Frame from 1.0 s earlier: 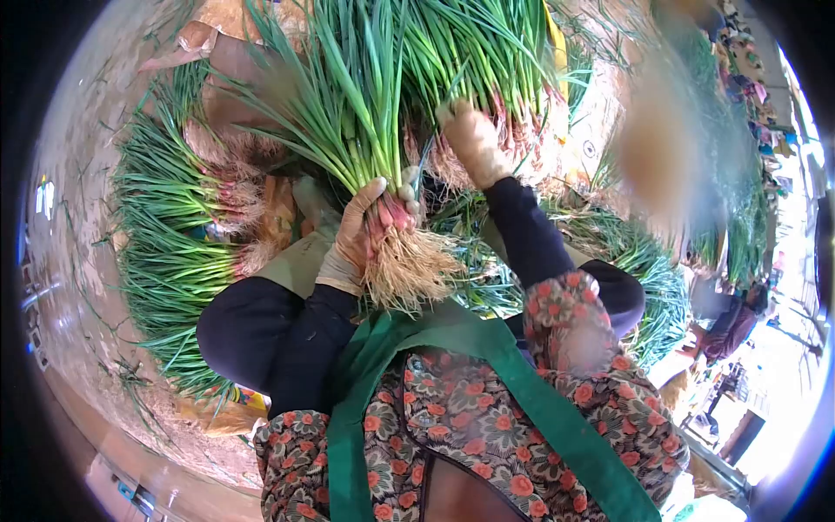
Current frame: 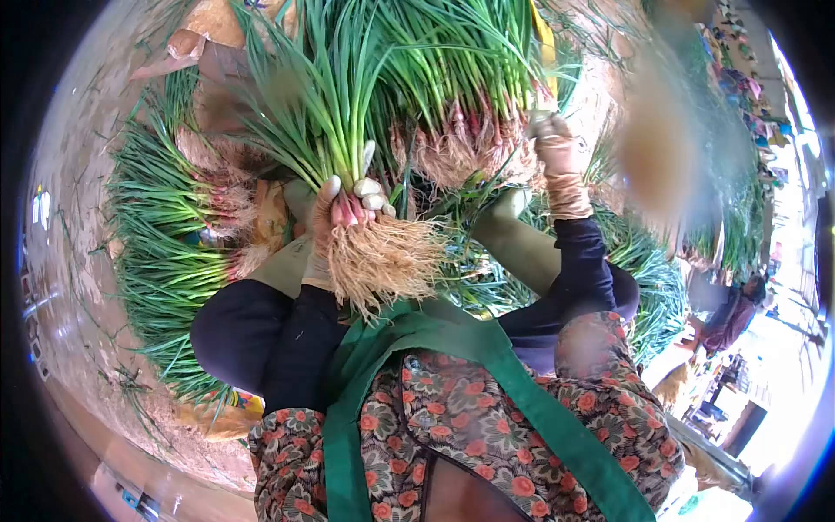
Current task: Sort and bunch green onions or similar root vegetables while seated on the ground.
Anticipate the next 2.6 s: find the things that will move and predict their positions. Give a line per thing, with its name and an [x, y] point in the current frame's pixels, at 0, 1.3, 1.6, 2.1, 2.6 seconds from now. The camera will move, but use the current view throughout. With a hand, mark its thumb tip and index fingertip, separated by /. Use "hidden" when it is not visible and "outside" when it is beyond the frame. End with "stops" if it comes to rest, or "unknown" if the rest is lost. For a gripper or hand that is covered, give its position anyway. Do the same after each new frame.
bunch of green onions with red bulbs: [342, 159] [354, 159] [361, 149] [361, 162] [365, 158]
left hand: [330, 181]/[375, 155] [361, 185]/[387, 164] [366, 173]/[393, 161] [366, 178]/[392, 176] [361, 179]/[392, 164]
right hand: [527, 118]/[522, 113] [651, 169]/[652, 163] [463, 128]/[465, 117] [443, 204]/[424, 185] [402, 203]/[404, 201]

